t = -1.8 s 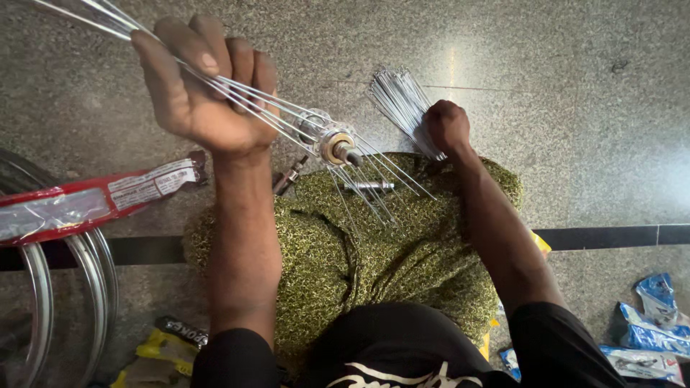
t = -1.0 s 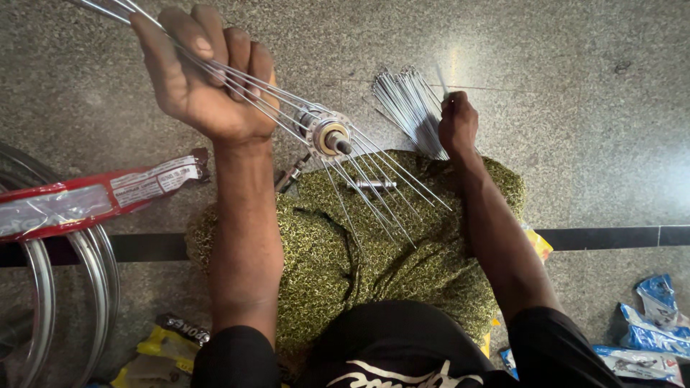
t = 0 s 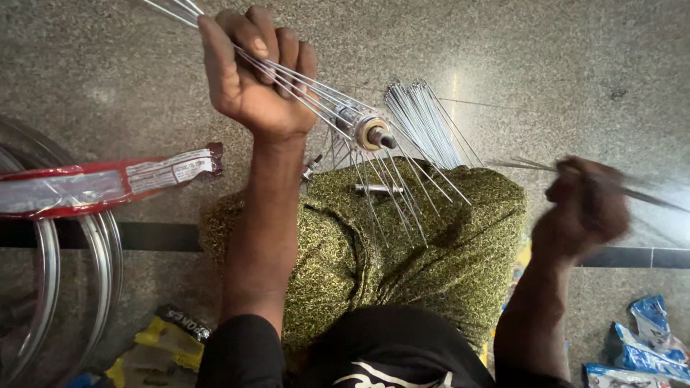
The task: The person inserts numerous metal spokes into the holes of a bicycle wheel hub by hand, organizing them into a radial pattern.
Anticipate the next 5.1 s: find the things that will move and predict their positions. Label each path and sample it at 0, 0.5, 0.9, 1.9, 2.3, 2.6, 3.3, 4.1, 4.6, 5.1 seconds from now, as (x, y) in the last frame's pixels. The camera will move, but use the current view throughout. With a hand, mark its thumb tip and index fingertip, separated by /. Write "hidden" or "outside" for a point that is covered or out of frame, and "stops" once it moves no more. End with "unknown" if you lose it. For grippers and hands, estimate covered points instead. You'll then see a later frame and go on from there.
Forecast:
metal wheel hub with spokes: (363, 128) (369, 123) (365, 126) (362, 118) (361, 116) (360, 114) (362, 114) (367, 106) (368, 105) (365, 112)
small bunch of metal spokes: (593, 183) (573, 217) (566, 225) (577, 193) (561, 162) (562, 146) (548, 144) (544, 192) (543, 195) (486, 91)
left hand: (201, 34)/(252, 61) (207, 47)/(258, 68) (205, 40)/(257, 67) (201, 32)/(254, 59) (203, 32)/(255, 60) (202, 31)/(254, 57) (218, 29)/(264, 57) (212, 43)/(262, 62) stops
right hand: (572, 167)/(560, 165) (656, 293)/(639, 236) (642, 299)/(617, 254) (652, 259)/(622, 204) (643, 186)/(586, 160) (632, 163)/(588, 139) (551, 156)/(521, 134) (626, 242)/(591, 201) (621, 242)/(593, 203) (443, 119)/(450, 128)

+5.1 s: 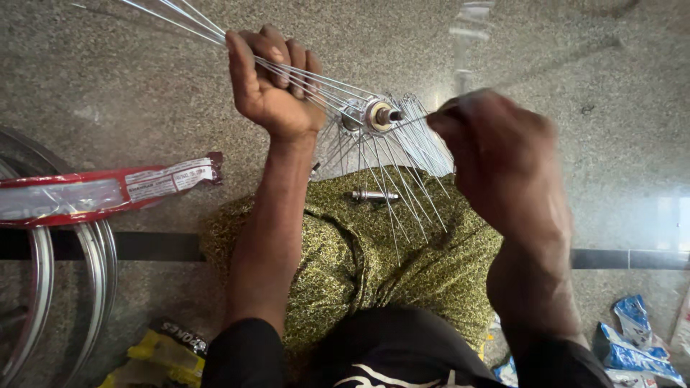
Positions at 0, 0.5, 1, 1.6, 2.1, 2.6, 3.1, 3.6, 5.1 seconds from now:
metal wheel hub with spokes: (370, 116) (368, 107) (368, 106) (364, 109) (362, 126) (365, 141) (366, 137) (366, 140) (385, 136)
small bunch of metal spokes: (485, 97) (566, 155) (547, 159) (494, 97) (543, 147) (516, 186) (505, 185) (479, 188) (540, 187)
left hand: (229, 44)/(273, 68) (221, 40)/(269, 65) (217, 41)/(265, 64) (217, 37)/(265, 63) (226, 35)/(271, 66) (230, 39)/(276, 74) (235, 43)/(276, 72) (236, 44)/(277, 74) (247, 65)/(291, 86)
right hand: (446, 123)/(451, 131) (669, 185)/(604, 157) (616, 173)/(576, 149) (449, 100)/(455, 114) (584, 162)/(550, 126) (541, 199)/(513, 168) (502, 180)/(477, 156) (432, 158)/(431, 145) (624, 230)/(595, 193)

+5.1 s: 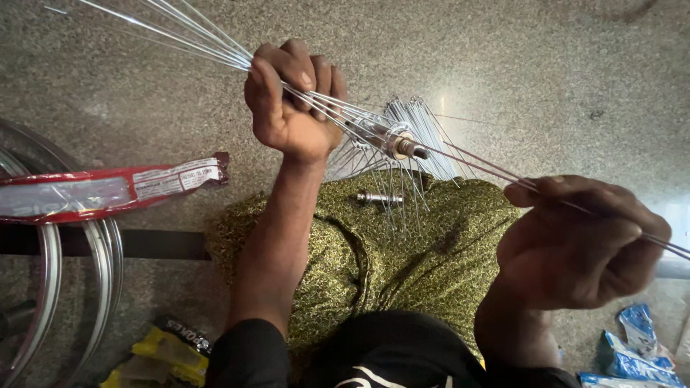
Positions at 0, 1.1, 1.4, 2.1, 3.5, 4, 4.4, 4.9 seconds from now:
metal wheel hub with spokes: (392, 140) (397, 145) (398, 146) (410, 183) (514, 277) (463, 248) (477, 264) (472, 264)
small bunch of metal spokes: (550, 194) (511, 190) (523, 228) hidden hidden hidden hidden hidden
left hand: (255, 69)/(299, 89) (275, 73)/(314, 90) (273, 68)/(314, 89) (341, 60)/(370, 102) (488, 217)/(485, 206) (487, 243)/(481, 220) (496, 233)/(486, 217) (370, 214)/(395, 242)
right hand: (637, 240)/(607, 201) (490, 183)/(485, 154) (599, 280)/(634, 223) (467, 135)/(441, 130) (519, 238)/(502, 232) (462, 199)/(457, 208) (438, 247)/(465, 223) (425, 238)/(415, 209)

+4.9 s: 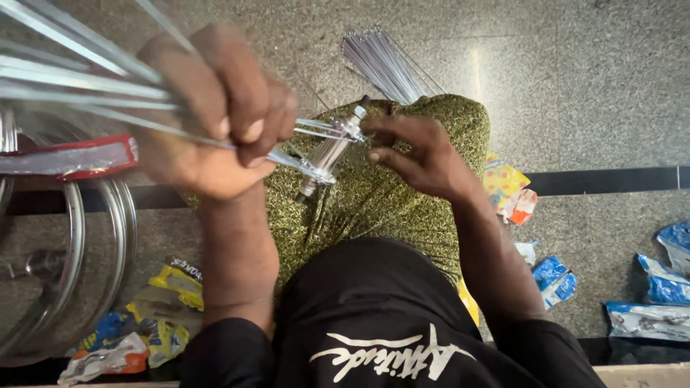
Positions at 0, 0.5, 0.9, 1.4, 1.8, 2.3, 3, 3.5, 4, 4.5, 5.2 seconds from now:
metal wheel hub with spokes: (333, 151) (323, 140) (324, 142) (357, 154) (363, 176) (385, 168) (435, 90) (465, 77) (449, 90) (446, 88) (442, 86)
left hand: (145, 87)/(217, 126) (76, 107)/(168, 122) (96, 75)/(186, 110) (215, 89)/(279, 86) (326, 52)/(354, 53) outside/(392, 1) (407, 113)/(385, 72) (403, 86)/(386, 91) (362, 58)/(357, 57) (493, 117)/(524, 89) (407, 125)/(413, 107)
right hand: (369, 157)/(363, 130) (375, 156)/(377, 141) (401, 131)/(390, 123) (414, 34)/(424, 54) (382, 114)/(386, 105) (389, 70)/(411, 57) outside outside outside (577, 25)/(542, 4) outside

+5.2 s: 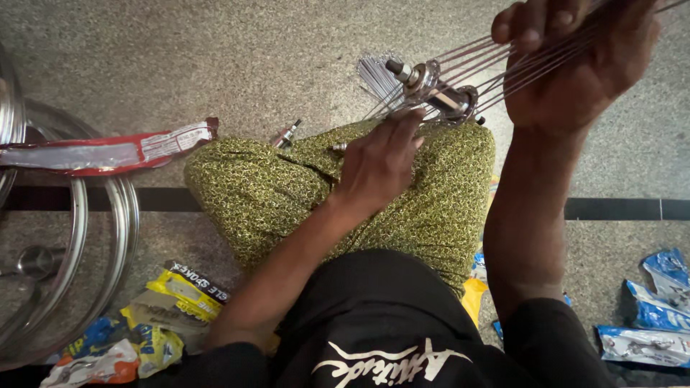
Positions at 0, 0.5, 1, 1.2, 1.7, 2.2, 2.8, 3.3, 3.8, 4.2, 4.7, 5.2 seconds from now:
metal wheel hub with spokes: (440, 95) (450, 72) (426, 85) (423, 88) (414, 93) (414, 86) hidden hidden (319, 101) (289, 108) (294, 103) (308, 102)
left hand: (410, 131)/(415, 115) (408, 139)/(400, 135) (435, 129)/(420, 121) (425, 135)/(413, 131) (412, 132)/(402, 121) (401, 128)/(391, 123) (412, 47)/(403, 50) (395, 78)/(373, 46) outside outside/(237, 8) (183, 8)/(242, 43) (199, 20)/(258, 29)
right hand: (653, 15)/outside outside/(549, 8) outside outside outside outside/(512, 13) (450, 1)/(418, 15) (334, 7)/(335, 12) (349, 75)/(301, 97) (307, 179)/(312, 104) (305, 160)/(331, 131) (329, 161)/(329, 149)

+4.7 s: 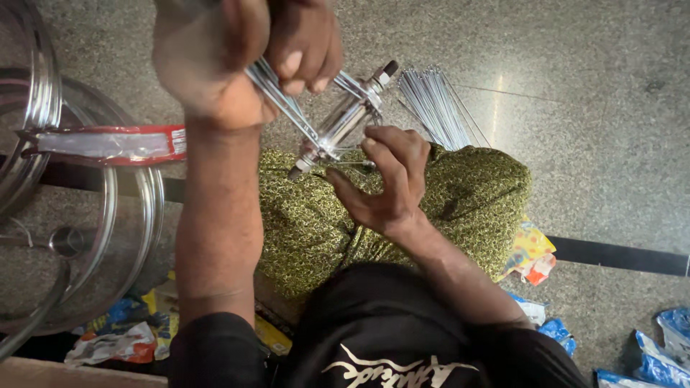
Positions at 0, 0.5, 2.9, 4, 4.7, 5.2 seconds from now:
metal wheel hub with spokes: (344, 122) (351, 110) (219, 182) (230, 200) (226, 197) (234, 198)
long red plastic packet: (119, 144) (119, 144) (119, 144) (169, 81) (676, 79) outside
left hand: outside/(291, 43) (249, 18)/(317, 33) (195, 112)/(189, 114) (202, 137)/(187, 145) (214, 147)/(191, 143) (352, 99)/(346, 87)
right hand: (332, 164)/(369, 142) (356, 165)/(357, 153) (234, 275)/(234, 281) (241, 117)/(244, 101) (682, 166)/(689, 177) (479, 150)/(480, 141)

